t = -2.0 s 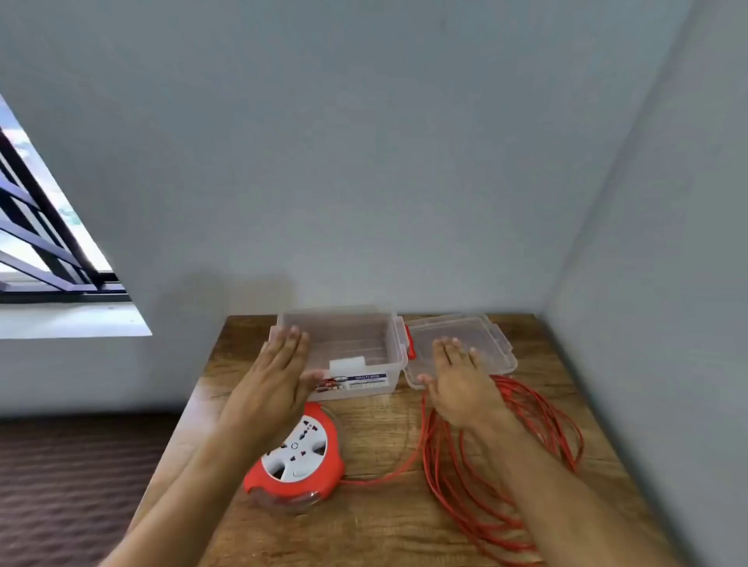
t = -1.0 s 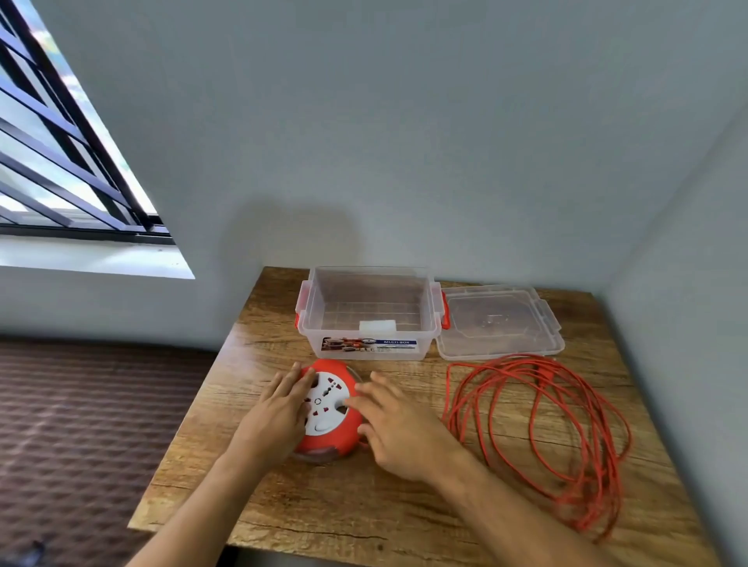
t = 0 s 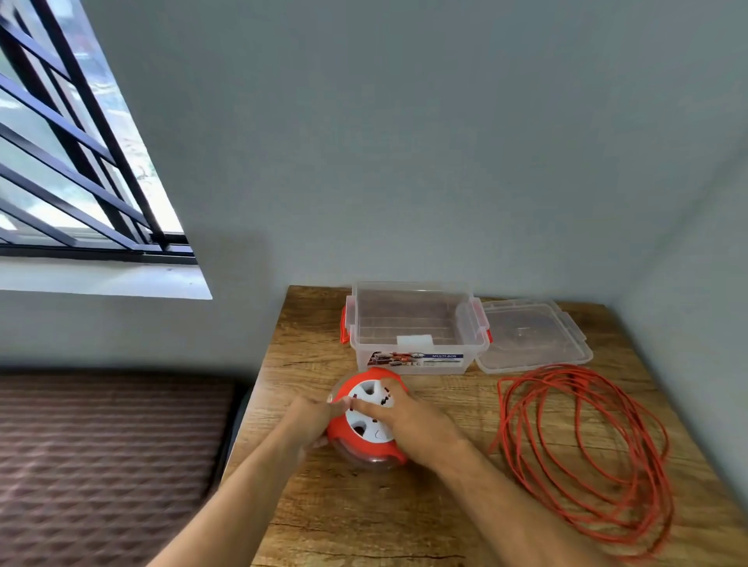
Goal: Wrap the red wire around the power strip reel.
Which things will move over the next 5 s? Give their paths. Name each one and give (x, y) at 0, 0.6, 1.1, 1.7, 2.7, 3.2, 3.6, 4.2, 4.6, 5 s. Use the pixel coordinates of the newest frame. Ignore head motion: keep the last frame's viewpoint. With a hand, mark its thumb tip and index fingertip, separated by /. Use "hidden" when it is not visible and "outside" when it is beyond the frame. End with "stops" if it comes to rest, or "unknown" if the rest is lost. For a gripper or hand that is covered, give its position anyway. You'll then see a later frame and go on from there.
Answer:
red and white power strip reel: (370, 415) (403, 417) (427, 356) (428, 357) (431, 346) (431, 342) (456, 288) (445, 328) (454, 295) (443, 306)
left hand: (352, 400)/(348, 410) (378, 392)/(380, 397) (393, 341)/(392, 336) (400, 307)/(398, 318) (394, 311)/(401, 318) (406, 292)/(408, 299) (427, 305)/(426, 285) (424, 276)/(426, 292) (435, 278)/(426, 272) (405, 274)/(408, 273)
right hand: (373, 423)/(350, 399) (404, 433)/(379, 391) (444, 346)/(440, 323) (459, 365)/(422, 368) (456, 366)/(418, 350) (436, 354)/(398, 333) (448, 278)/(444, 295) (457, 342)/(419, 330) (440, 285)/(455, 278) (464, 310)/(455, 283)

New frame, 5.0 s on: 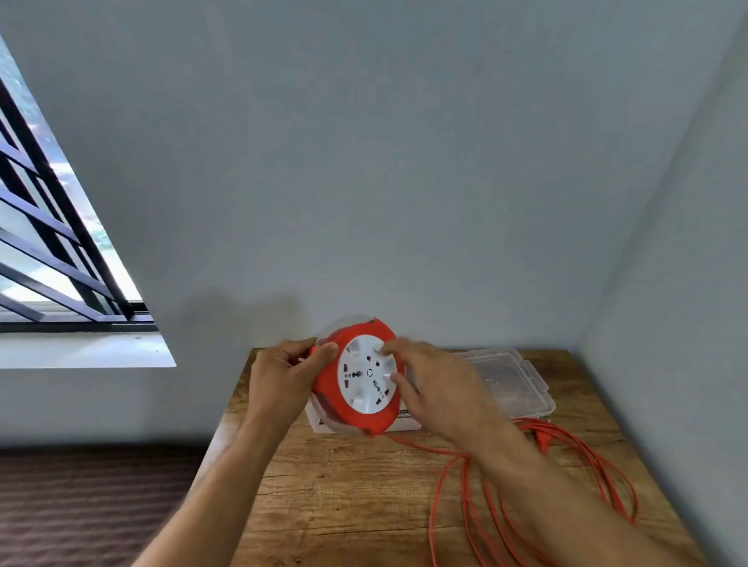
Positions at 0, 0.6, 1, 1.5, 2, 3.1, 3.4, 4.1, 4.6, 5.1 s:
red and white power strip reel: (361, 375) (366, 380) (357, 338) (360, 382) (365, 355) (369, 379) (371, 336) (361, 394) (356, 387) (366, 361)
left hand: (333, 342)/(333, 342) (349, 328)/(352, 335) (326, 314)/(328, 322) (345, 323)/(348, 340) (344, 304)/(348, 312) (358, 323)/(360, 331) (358, 311)/(352, 308) (350, 330)/(351, 346) (341, 325)/(343, 342) (356, 332)/(347, 322)
right hand: (392, 375)/(381, 348) (372, 397)/(355, 355) (391, 333)/(395, 323) (403, 377)/(358, 393) (373, 367)/(350, 330) (386, 388)/(351, 373) (361, 333)/(387, 301) (403, 391)/(355, 393) (391, 403)/(347, 391) (366, 338)/(358, 368)

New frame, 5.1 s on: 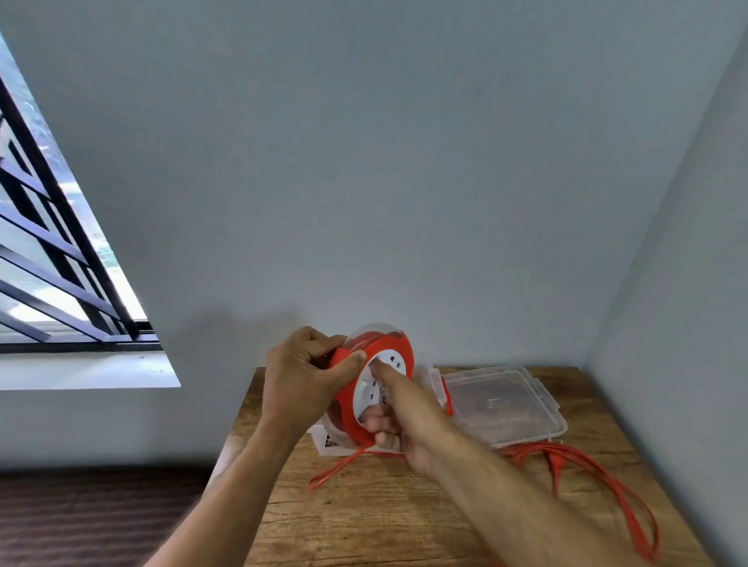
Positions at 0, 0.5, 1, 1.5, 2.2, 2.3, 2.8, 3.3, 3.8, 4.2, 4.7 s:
red and white power strip reel: (373, 383) (360, 432) (369, 398) (361, 383) (376, 398) (376, 378) (377, 394) (378, 446) (379, 416) (391, 405) (373, 432)
left hand: (363, 354)/(354, 344) (351, 368)/(355, 379) (356, 352)/(352, 351) (337, 351)/(331, 348) (360, 352)/(357, 353) (358, 350)/(352, 343) (345, 363)/(340, 357) (365, 380)/(369, 390) (365, 362)/(366, 362) (378, 377)/(373, 362) (374, 361)/(371, 377)
right hand: (373, 360)/(365, 390) (401, 428)/(353, 441) (364, 406)/(367, 349) (385, 375)/(394, 356) (382, 418)/(360, 366) (370, 395)/(382, 334) (401, 396)/(406, 372) (421, 444)/(374, 450) (384, 440)/(365, 393) (400, 392)/(407, 397) (417, 428)/(367, 438)

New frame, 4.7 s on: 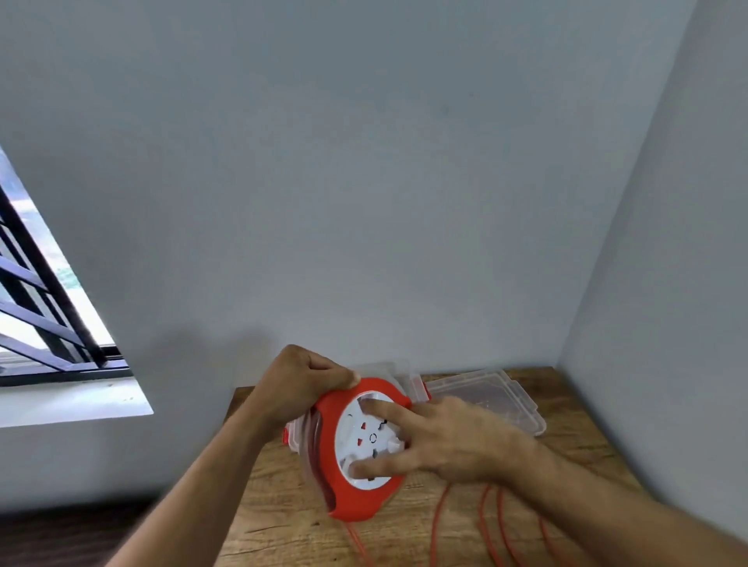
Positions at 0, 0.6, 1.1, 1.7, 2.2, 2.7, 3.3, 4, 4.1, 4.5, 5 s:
red and white power strip reel: (360, 448) (373, 402) (371, 430) (390, 396) (378, 428) (377, 459) (384, 422) (367, 465) (373, 468) (386, 418) (374, 431)
left hand: (357, 376)/(355, 392) (367, 366)/(362, 357) (356, 369)/(356, 373) (374, 369)/(370, 356) (351, 378)/(351, 373) (373, 392)/(377, 400) (374, 396)/(369, 379) (367, 401)/(370, 408) (374, 401)/(376, 410) (372, 380)/(366, 366) (343, 381)/(348, 385)
right hand: (403, 440)/(354, 455) (363, 400)/(387, 379) (406, 457)/(379, 425) (380, 401)/(401, 366) (415, 436)/(399, 402) (398, 456)/(367, 463) (373, 417)/(391, 402) (399, 472)/(354, 472) (398, 467)/(355, 476) (375, 424)/(399, 381) (407, 443)/(383, 411)

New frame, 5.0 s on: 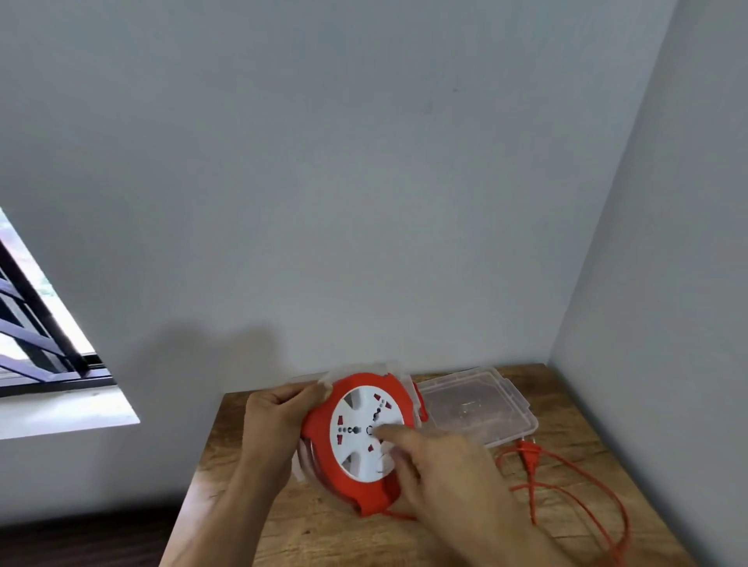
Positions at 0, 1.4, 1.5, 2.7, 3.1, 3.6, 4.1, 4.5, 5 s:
red and white power strip reel: (360, 440) (375, 465) (374, 467) (373, 473) (376, 474) (380, 461) (369, 498) (367, 461) (374, 450)
red wire with plug: (555, 497) (555, 497) (555, 497) (555, 497) (555, 497) (588, 525) outside (581, 543) (577, 545)
left hand: (328, 388)/(333, 392) (369, 412)/(366, 406) (366, 407)/(364, 406) (366, 411)/(364, 408) (372, 424)/(369, 410) (361, 418)/(361, 411) (372, 422)/(367, 434) (362, 404)/(359, 396) (346, 407)/(341, 397)
right hand: (393, 451)/(368, 418) (389, 462)/(381, 431) (389, 473)/(363, 437) (402, 478)/(354, 471) (374, 496)/(367, 439) (380, 447)/(405, 429) (404, 500)/(363, 512) (371, 484)/(356, 434) (376, 461)/(390, 414)

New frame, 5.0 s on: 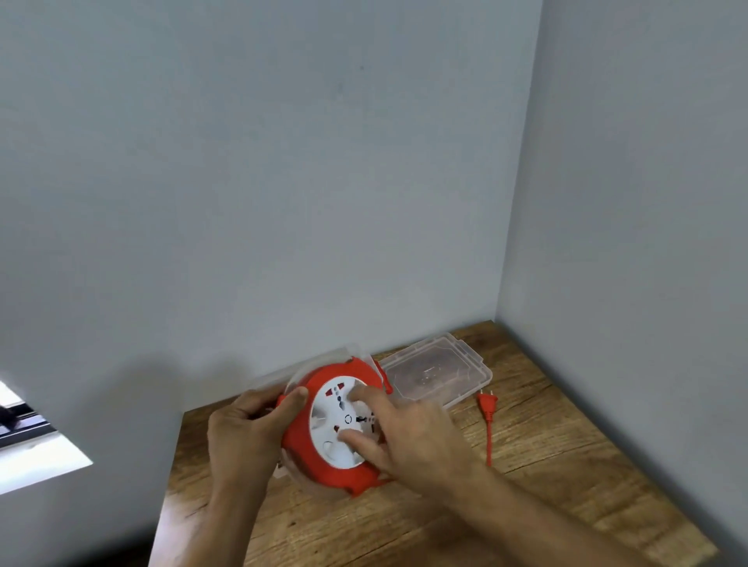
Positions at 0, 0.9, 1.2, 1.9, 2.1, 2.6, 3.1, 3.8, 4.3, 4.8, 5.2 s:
red and white power strip reel: (338, 426) (328, 435) (335, 427) (324, 450) (329, 448) (328, 456) (329, 420) (327, 462) (337, 486) (378, 519) (376, 521)
red wire with plug: (489, 444) (492, 447) (449, 441) (406, 524) (404, 530) (405, 526) (352, 506) (365, 559) outside (454, 552) (452, 553)
left hand: (305, 392)/(298, 384) (310, 385)/(304, 380) (328, 400)/(316, 386) (301, 391)/(303, 393) (315, 389)/(315, 392) (318, 393)/(322, 400) (310, 390)/(300, 378) (302, 412)/(306, 417) (313, 430)/(317, 436) (338, 517)/(336, 519) (352, 512)/(338, 532)
right hand: (340, 435)/(348, 389) (331, 452)/(307, 407) (327, 417)/(351, 394) (360, 473)/(326, 436) (359, 480)/(323, 473) (371, 464)/(320, 470) (320, 427)/(343, 380) (353, 470)/(312, 446) (345, 502)/(324, 446) (395, 522)/(362, 501) (343, 428)/(329, 404)

